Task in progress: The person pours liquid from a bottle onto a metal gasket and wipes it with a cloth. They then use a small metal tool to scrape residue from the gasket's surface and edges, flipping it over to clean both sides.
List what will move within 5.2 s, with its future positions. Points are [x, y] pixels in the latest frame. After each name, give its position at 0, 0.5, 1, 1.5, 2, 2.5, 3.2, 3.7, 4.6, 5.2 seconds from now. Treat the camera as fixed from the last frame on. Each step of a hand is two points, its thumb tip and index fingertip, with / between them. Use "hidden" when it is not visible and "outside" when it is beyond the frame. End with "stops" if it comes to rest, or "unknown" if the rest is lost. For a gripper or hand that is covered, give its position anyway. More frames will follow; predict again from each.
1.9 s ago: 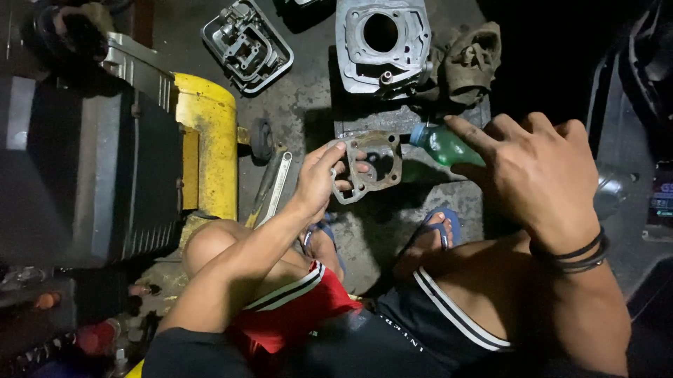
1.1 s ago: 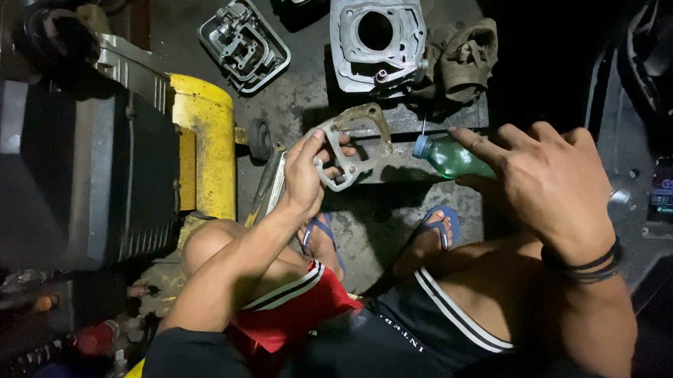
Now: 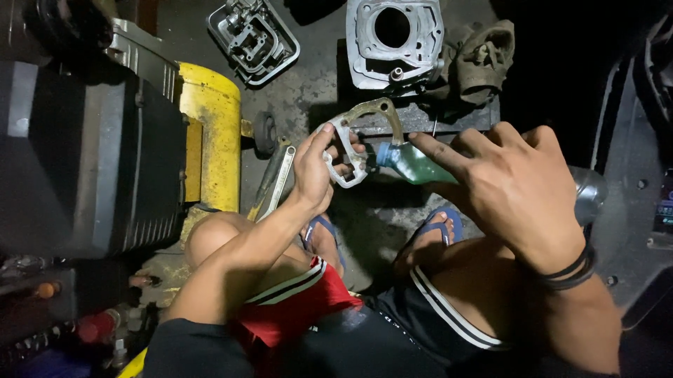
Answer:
metal cylinder gasket: [362, 140] [367, 147] [365, 150] [358, 149] [352, 143] [349, 142] [343, 138] [343, 140] [347, 141] [366, 149]
plastic bottle with blue cap: [487, 175] [482, 160] [466, 155] [453, 162] [451, 171] [453, 180] [456, 188] [467, 184] [519, 85] [611, 67]
left hand: [325, 127]/[347, 129] [318, 126]/[352, 132] [310, 127]/[349, 137] [300, 126]/[339, 129] [290, 123]/[339, 125] [287, 121]/[338, 126] [275, 122]/[329, 121] [275, 122]/[329, 122] [291, 119]/[332, 120] [336, 132]/[347, 126]
right hand: [437, 177]/[417, 125] [432, 160]/[411, 105] [410, 159]/[391, 102] [396, 175]/[380, 121] [417, 172]/[373, 127] [426, 178]/[373, 139] [408, 215]/[377, 147] [414, 193]/[398, 143] [501, 124]/[551, 32] [591, 90]/[672, 28]

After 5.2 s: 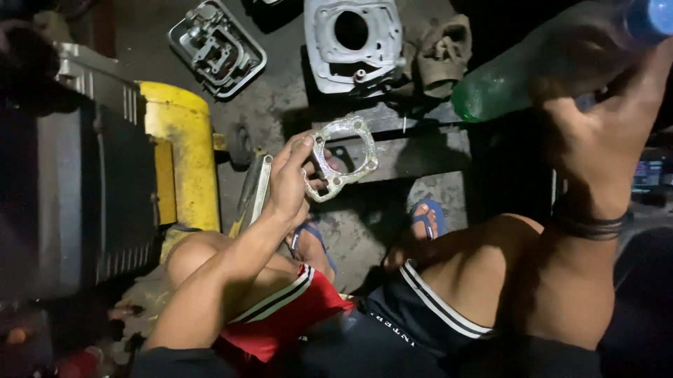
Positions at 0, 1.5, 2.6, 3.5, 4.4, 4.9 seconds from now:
metal cylinder gasket: [339, 156] [374, 146] [355, 145] [348, 147] [354, 151] [357, 148]
plastic bottle with blue cap: [557, 61] [473, 121] [480, 139] stops
olive-brown rag: [441, 56] [441, 56] [453, 23] [424, 46] [434, 34] [434, 34]
dark grey cloth: [422, 100] [422, 100] [422, 100] [422, 100] [425, 95] [461, 70]
left hand: [307, 143]/[318, 135] [357, 130]/[358, 131] [332, 136]/[339, 125] [326, 139]/[332, 127] [336, 139]/[337, 130] [337, 143]/[340, 126]
right hand: [541, 85]/[604, 23] [471, 132]/[488, 106] [459, 49]/[477, 26] [422, 77]/[430, 35] [432, 82]/[444, 97] [492, 61]/[497, 46]

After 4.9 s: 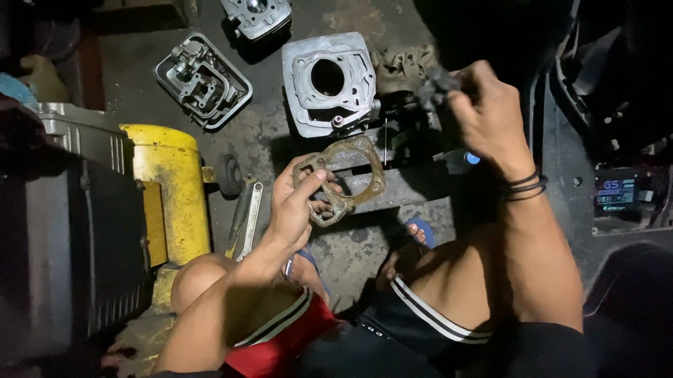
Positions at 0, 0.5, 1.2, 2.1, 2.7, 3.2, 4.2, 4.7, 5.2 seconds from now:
metal cylinder gasket: [340, 178] [338, 173] [340, 169] [335, 165] [337, 164] [335, 165] stops
dark grey cloth: [431, 100] [521, 125] hidden hidden hidden hidden hidden hidden hidden
small grey scraping tool: hidden hidden [388, 178] [369, 177] [365, 178] [362, 177] [369, 166] [356, 184] [367, 171]
left hand: [320, 175]/[323, 158] [319, 169]/[320, 153] [323, 161]/[325, 149] [320, 161]/[318, 146] [322, 162]/[320, 146] [318, 162]/[315, 147] [309, 162]/[305, 146] [311, 168]/[307, 148] [311, 167]/[306, 149]
right hand: [457, 95]/[460, 83] [572, 80]/[547, 61] [398, 183]/[393, 170] [378, 186]/[374, 172] [373, 191]/[371, 177] [369, 196]/[367, 179] [373, 185]/[374, 167] [360, 196]/[360, 183] [374, 187]/[371, 171]

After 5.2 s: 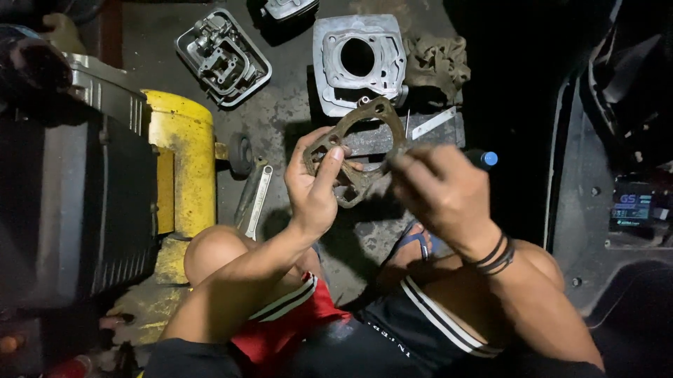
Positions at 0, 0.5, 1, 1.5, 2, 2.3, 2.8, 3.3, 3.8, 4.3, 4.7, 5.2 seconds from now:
metal cylinder gasket: [354, 149] [355, 147] [352, 150] [354, 150] [352, 149] [351, 148] [356, 149] [364, 163] [363, 166] [360, 164] [365, 165] [376, 162]
small grey scraping tool: [391, 159] [375, 172] [388, 158] [383, 163] [367, 178] [371, 171] [394, 145] [408, 135] [406, 138] [398, 163] [402, 163] [419, 124]
left hand: [335, 150]/[331, 131] [333, 146]/[330, 128] [332, 149]/[328, 129] [332, 149]/[328, 131] [331, 147]/[325, 129] [329, 146]/[325, 129] [338, 149]/[335, 131] [352, 155]/[352, 137] [350, 158]/[350, 138] [343, 155]/[347, 136] [348, 153]/[351, 135] [360, 158]/[362, 135]
right hand: [396, 176]/[397, 158] [384, 186]/[377, 173] [397, 167]/[397, 161] [395, 171]/[391, 164] [385, 188]/[374, 180] [387, 180]/[379, 171] [411, 149]/[401, 145] [423, 140]/[414, 136] [417, 146]/[412, 140] [416, 160]/[410, 158] [415, 169]/[412, 160] [433, 126]/[435, 120]

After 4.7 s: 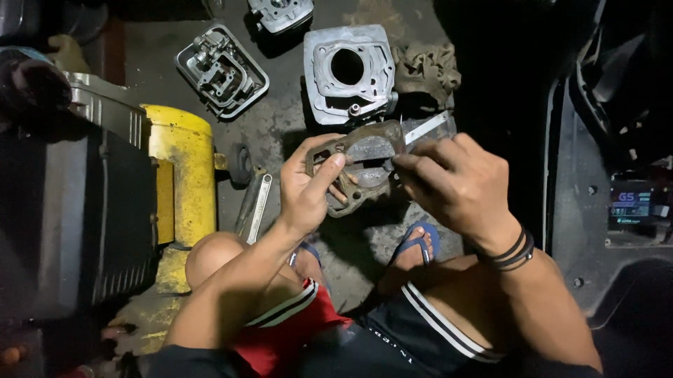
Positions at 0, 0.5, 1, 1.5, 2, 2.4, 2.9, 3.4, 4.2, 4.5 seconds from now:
metal cylinder gasket: [355, 167] [366, 164] [365, 174] [364, 171] [361, 178] [363, 169] [358, 168] [352, 160] [356, 132] [350, 132]
small grey scraping tool: [390, 164] [405, 124] [375, 139] [362, 155] [357, 157] [341, 183] [348, 169] [349, 199] [379, 185] [403, 128]
left hand: [338, 156]/[341, 138] [349, 160]/[350, 138] [360, 168]/[361, 150] [356, 165]/[357, 149] [336, 160]/[360, 144] [334, 157]/[358, 155] [334, 152]/[340, 184] [312, 142]/[330, 171] [338, 145]/[343, 143] [327, 145]/[336, 147]
right hand: [404, 169]/[400, 160] [419, 126]/[420, 120] [385, 139]/[385, 131] [371, 156]/[367, 148] [371, 156]/[365, 150] [353, 185]/[349, 182] [367, 173]/[364, 168] [362, 199]/[366, 201] [386, 181]/[383, 175] [416, 139]/[414, 127]

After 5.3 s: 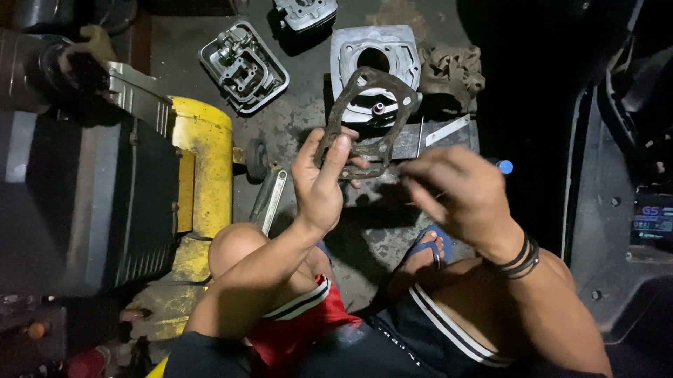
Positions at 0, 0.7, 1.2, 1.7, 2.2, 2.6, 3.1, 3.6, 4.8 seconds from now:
small grey scraping tool: [401, 173] [442, 137] [416, 146] [386, 174] [412, 154] [408, 159] [377, 180] [414, 152] [407, 161]
left hand: [343, 137]/[351, 137] [373, 150]/[375, 145] [371, 148]/[378, 145] [378, 153]/[383, 152] [373, 152]/[382, 153] [378, 152]/[385, 156] stops
right hand: [411, 178]/[408, 171] [453, 136]/[454, 131] [421, 146]/[423, 138] [395, 177]/[395, 168] [414, 158]/[419, 147] [411, 161]/[416, 149] [378, 186]/[383, 178] [419, 155]/[423, 146] [412, 162]/[415, 153]

